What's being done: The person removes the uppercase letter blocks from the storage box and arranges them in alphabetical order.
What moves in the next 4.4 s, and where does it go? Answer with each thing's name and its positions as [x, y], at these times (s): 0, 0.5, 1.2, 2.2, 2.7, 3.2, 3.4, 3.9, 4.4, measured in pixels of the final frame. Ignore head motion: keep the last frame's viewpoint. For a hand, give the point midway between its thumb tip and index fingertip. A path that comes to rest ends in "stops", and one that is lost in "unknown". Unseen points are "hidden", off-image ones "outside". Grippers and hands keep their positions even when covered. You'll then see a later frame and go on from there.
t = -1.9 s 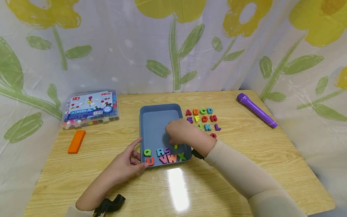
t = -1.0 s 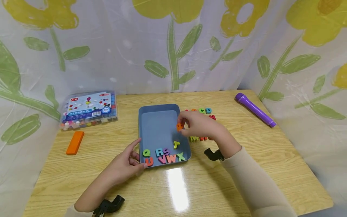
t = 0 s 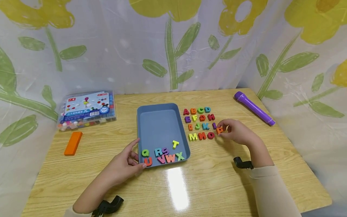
green letter Q block: [145, 153] [145, 153] [145, 153] [145, 153] [140, 150] [145, 136] [145, 136] [145, 129] [179, 118]
right hand: [213, 132] [212, 135] [212, 133] [143, 141] [140, 149] [142, 136] [143, 136] [142, 130] [175, 121]

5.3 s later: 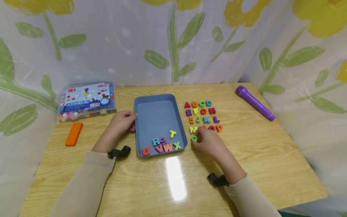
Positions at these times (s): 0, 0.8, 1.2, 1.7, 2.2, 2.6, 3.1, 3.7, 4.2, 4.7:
teal letter R block: [156, 142] [156, 142] [156, 142] [156, 142] [154, 138] [154, 134] [175, 119] [205, 134] [205, 139] [205, 139]
right hand: [190, 140] [201, 120] [170, 114] [152, 133] [151, 140] [151, 136] [173, 121] [201, 135] [201, 139] [202, 138]

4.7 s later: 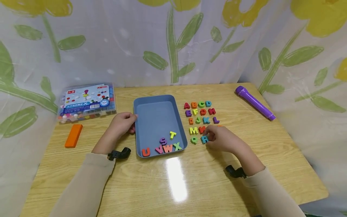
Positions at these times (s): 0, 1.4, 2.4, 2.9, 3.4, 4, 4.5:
purple letter S block: [163, 142] [163, 141] [184, 125] [212, 133] [213, 138] stops
right hand: [202, 139] [160, 140] [181, 128] [207, 135] [209, 139] [211, 135] [175, 131]

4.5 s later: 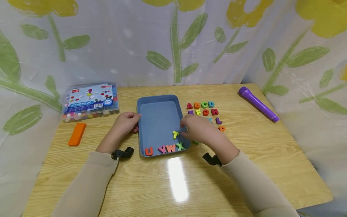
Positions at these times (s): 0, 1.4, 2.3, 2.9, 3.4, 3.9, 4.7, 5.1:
yellow letter T block: [176, 134] [192, 122] [225, 138] stops
right hand: [178, 131] [190, 123] [222, 136] [216, 131] [152, 143] [148, 148] [145, 147] [144, 149]

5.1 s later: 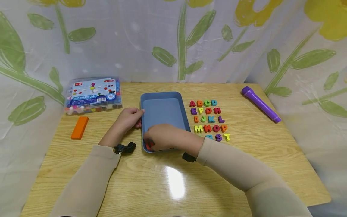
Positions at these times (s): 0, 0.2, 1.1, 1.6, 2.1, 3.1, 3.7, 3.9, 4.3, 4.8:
orange-red letter U block: [149, 146] [150, 140] [151, 137] [188, 120] [202, 146] [202, 149] stops
right hand: [147, 145] [149, 141] [146, 139] [182, 124] [197, 148] [200, 142] [169, 131] [163, 139] [160, 143] [158, 143]

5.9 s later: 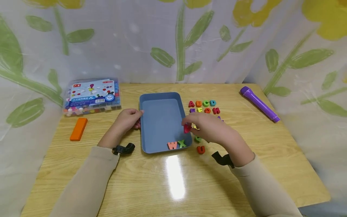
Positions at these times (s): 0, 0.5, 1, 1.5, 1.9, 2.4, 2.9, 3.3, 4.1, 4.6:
pink letter V block: [187, 128] [215, 145] [213, 150] [213, 150] [213, 150] [212, 149] [212, 148] [212, 149] [212, 149] hidden
right hand: [182, 130] [209, 144] [206, 149] [207, 147] [214, 152] [209, 154] [209, 151] [210, 136] [186, 132] [169, 143]

